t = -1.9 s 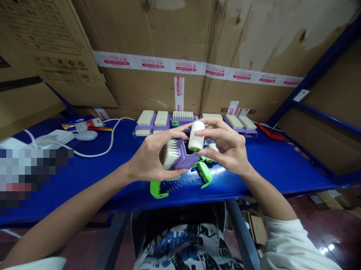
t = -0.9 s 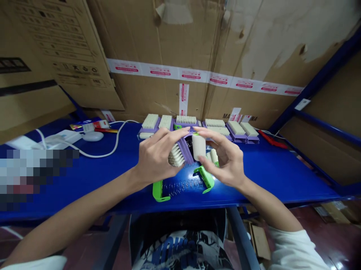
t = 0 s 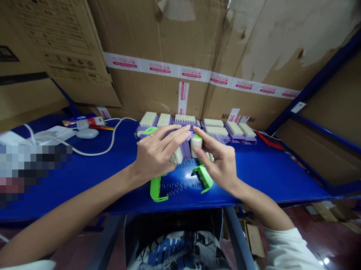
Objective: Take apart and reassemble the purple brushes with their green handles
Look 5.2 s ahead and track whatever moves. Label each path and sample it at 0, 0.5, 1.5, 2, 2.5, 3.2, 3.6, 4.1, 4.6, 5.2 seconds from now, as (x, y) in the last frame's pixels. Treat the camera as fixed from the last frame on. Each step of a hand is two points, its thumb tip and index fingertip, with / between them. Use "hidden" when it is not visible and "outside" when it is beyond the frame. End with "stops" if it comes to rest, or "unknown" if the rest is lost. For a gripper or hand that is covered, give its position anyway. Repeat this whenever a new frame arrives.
purple brush with white bristles: (180, 151) (181, 153) (173, 141) (174, 147) hidden (179, 125) (175, 130) (180, 130) stops
white roller with green end: (196, 146) (192, 147) (185, 133) (195, 139) (195, 146) (206, 118) hidden hidden hidden hidden
clear plastic cap: hidden (222, 141) (221, 141) (206, 140) (199, 146) (209, 118) hidden hidden hidden hidden
purple brush with white bristles: (213, 123) (213, 123) (213, 123) (213, 123) (213, 123) (213, 123) (213, 123) (213, 123) (209, 124) (265, 73)
left hand: (171, 149)/(195, 132) (172, 144)/(196, 134) (170, 140)/(181, 120) (177, 146)/(185, 125) (177, 150)/(189, 129) (155, 130)/(143, 110) (155, 139)/(148, 114) (158, 139)/(153, 115) (159, 141)/(150, 116) (152, 170)/(168, 152)
right hand: (191, 149)/(190, 126) (190, 151)/(185, 131) (217, 150)/(210, 128) (207, 151)/(201, 122) (198, 154)/(190, 128) (198, 127)/(202, 112) (192, 135)/(193, 128) (210, 125)/(212, 119) (210, 126)/(205, 120) (288, 66)/(268, 62)

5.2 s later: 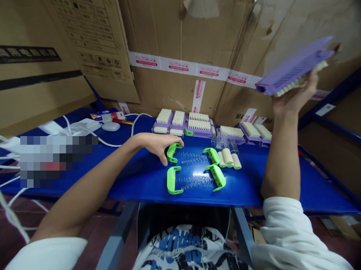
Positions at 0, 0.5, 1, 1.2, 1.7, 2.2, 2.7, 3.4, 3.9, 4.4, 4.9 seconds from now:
purple brush with white bristles: (293, 71) (243, 124) (227, 128) (212, 128) (207, 133) (209, 135) (190, 119) (193, 136) (196, 138) (193, 143) (193, 141)
green handle with spring: (172, 152) (171, 116) (181, 124) (183, 127) (182, 130) (185, 135) (188, 140) (192, 151) hidden hidden hidden
white roller with green end: (227, 157) (227, 157) (227, 157) (227, 157) (227, 157) (227, 157) (227, 157) (225, 128) (204, 128) (203, 132) (197, 127)
left hand: (167, 164)/(182, 149) (176, 130)/(177, 107) (185, 138)/(190, 113) (188, 141)/(193, 113) (191, 142)/(193, 113) (201, 148)/(193, 113) (192, 136)/(185, 120) (196, 141)/(189, 122) (200, 146)/(193, 122) (199, 146)/(196, 124) (197, 142)/(191, 121)
right hand: (321, 64)/(295, 59) (234, 133)/(236, 96) (220, 139)/(211, 108) (210, 139)/(200, 111) (203, 139)/(193, 113) (197, 140)/(186, 115) (223, 145)/(226, 143) (224, 132)/(221, 123) (203, 132)/(198, 119) (205, 134)/(197, 128) (198, 130)/(193, 121)

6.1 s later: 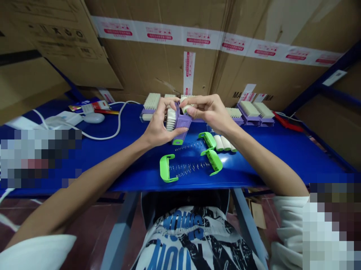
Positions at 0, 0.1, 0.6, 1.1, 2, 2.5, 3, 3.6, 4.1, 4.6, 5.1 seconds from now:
purple brush with white bristles: (177, 121) (178, 119) (177, 122) (176, 126) (176, 120) (240, 77) (227, 97) (224, 102) stops
green handle with spring: (178, 142) (178, 140) (179, 140) (182, 142) hidden hidden hidden hidden hidden (214, 110) (214, 110)
white roller with green end: (185, 104) (186, 102) (184, 104) (180, 106) (185, 111) (251, 75) hidden hidden hidden hidden hidden
clear plastic cap: (218, 123) (218, 123) (218, 123) (214, 101) (186, 110) (252, 75) hidden hidden hidden hidden hidden
purple brush with white bristles: (234, 115) (234, 115) (234, 115) (234, 115) (234, 115) (234, 115) (234, 115) (234, 115) (227, 113) (237, 105) (256, 87)
green handle with spring: (208, 140) (208, 140) (208, 140) (208, 140) (208, 140) (208, 140) (208, 140) (208, 140) (208, 140) (208, 140) (184, 141)
left hand: (189, 133)/(178, 106) (189, 132)/(178, 110) (188, 130)/(178, 97) (187, 130)/(177, 85) (197, 128)/(176, 89) (163, 111)/(147, 93) (166, 123)/(157, 94) (163, 124)/(154, 94) (163, 125)/(153, 96) (192, 143)/(198, 133) (169, 147)/(193, 128)
right hand: (180, 107)/(176, 108) (180, 106)/(177, 106) (199, 86)/(193, 100) (207, 107)/(208, 95) (179, 122)/(178, 97) (240, 80)/(251, 64) (238, 95)/(241, 101) (235, 96)/(240, 104) (228, 112)/(228, 103) (233, 105)/(235, 93) (240, 96)/(242, 81)

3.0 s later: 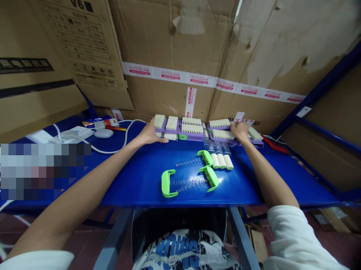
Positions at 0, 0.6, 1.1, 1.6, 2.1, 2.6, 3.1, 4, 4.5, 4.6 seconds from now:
purple brush with white bristles: (223, 136) (223, 136) (221, 136) (227, 132) (235, 128) (225, 139) (218, 140) (230, 139) (217, 143) (210, 144)
green handle with spring: (206, 157) (206, 157) (206, 157) (206, 157) (184, 158) (157, 109) (160, 111) (171, 122) (183, 142) (183, 143)
left hand: (168, 141)/(163, 116) (165, 141)/(160, 116) (165, 143)/(158, 117) (192, 160)/(197, 151) (170, 163)/(193, 147) (162, 117)/(161, 94) (166, 120)/(164, 100) (177, 132)/(174, 112) (195, 156)/(191, 128) (196, 155)/(191, 129)
right hand: (231, 120)/(234, 125) (228, 121)/(233, 127) (223, 134)/(223, 126) (226, 129)/(228, 119) (232, 123)/(233, 112) (218, 131)/(216, 122) (215, 134)/(212, 126) (213, 136)/(211, 129) (206, 142)/(201, 136) (204, 143)/(199, 137)

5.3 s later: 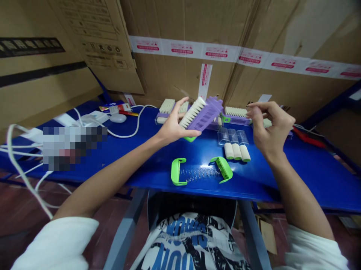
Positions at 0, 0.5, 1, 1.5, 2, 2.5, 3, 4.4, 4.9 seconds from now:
purple brush with white bristles: (200, 115) (196, 127) (195, 128) (198, 127) (198, 128) (197, 130) (196, 127) (190, 127) (192, 130)
green handle with spring: (191, 138) (198, 146) (197, 145) (197, 147) hidden hidden hidden hidden hidden
white roller with green end: (245, 153) (245, 153) (245, 153) (223, 106) (199, 112) (200, 112) (195, 111) stops
left hand: (200, 138)/(193, 100) (202, 141)/(197, 107) (201, 133)/(201, 115) (203, 137)/(201, 112) (211, 140)/(198, 107) (211, 139)/(198, 109) (208, 136)/(195, 106) (204, 130)/(190, 109) (204, 127)/(189, 109)
right hand: (253, 107)/(244, 108) (245, 134)/(248, 130) (242, 155)/(243, 144) (220, 110)/(218, 100) (202, 115)/(200, 113) (204, 113)/(201, 114) (197, 108)/(199, 109) (193, 111)/(193, 104) (192, 114)/(190, 104)

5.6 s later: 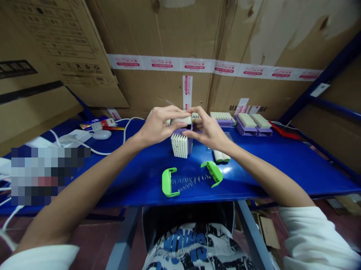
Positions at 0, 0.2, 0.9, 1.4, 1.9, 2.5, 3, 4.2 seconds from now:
purple brush with white bristles: (181, 144) (182, 144) (187, 143) (187, 138) (187, 141) (229, 109) hidden (225, 127)
green handle with spring: hidden hidden hidden (194, 148) (200, 137) (207, 122) hidden (214, 134)
white roller with green end: (182, 120) (185, 123) (187, 125) (187, 120) (184, 123) (248, 98) hidden hidden
clear plastic cap: (227, 137) (227, 137) (227, 137) (222, 105) (181, 121) (249, 97) hidden hidden
purple brush with white bristles: (246, 123) (246, 123) (246, 123) (246, 123) (246, 123) (246, 123) (246, 123) (258, 115)
left hand: (189, 125)/(192, 120) (188, 126)/(193, 124) (185, 129)/(187, 124) (189, 134)/(185, 117) (190, 138)/(185, 115) (160, 120)/(145, 106) (161, 137)/(150, 112) (176, 205)/(194, 162)
right hand: (181, 134)/(184, 117) (184, 131)/(186, 119) (220, 120)/(222, 126) (227, 113)/(223, 103) (189, 122)/(188, 124) (240, 103)/(246, 92) unknown

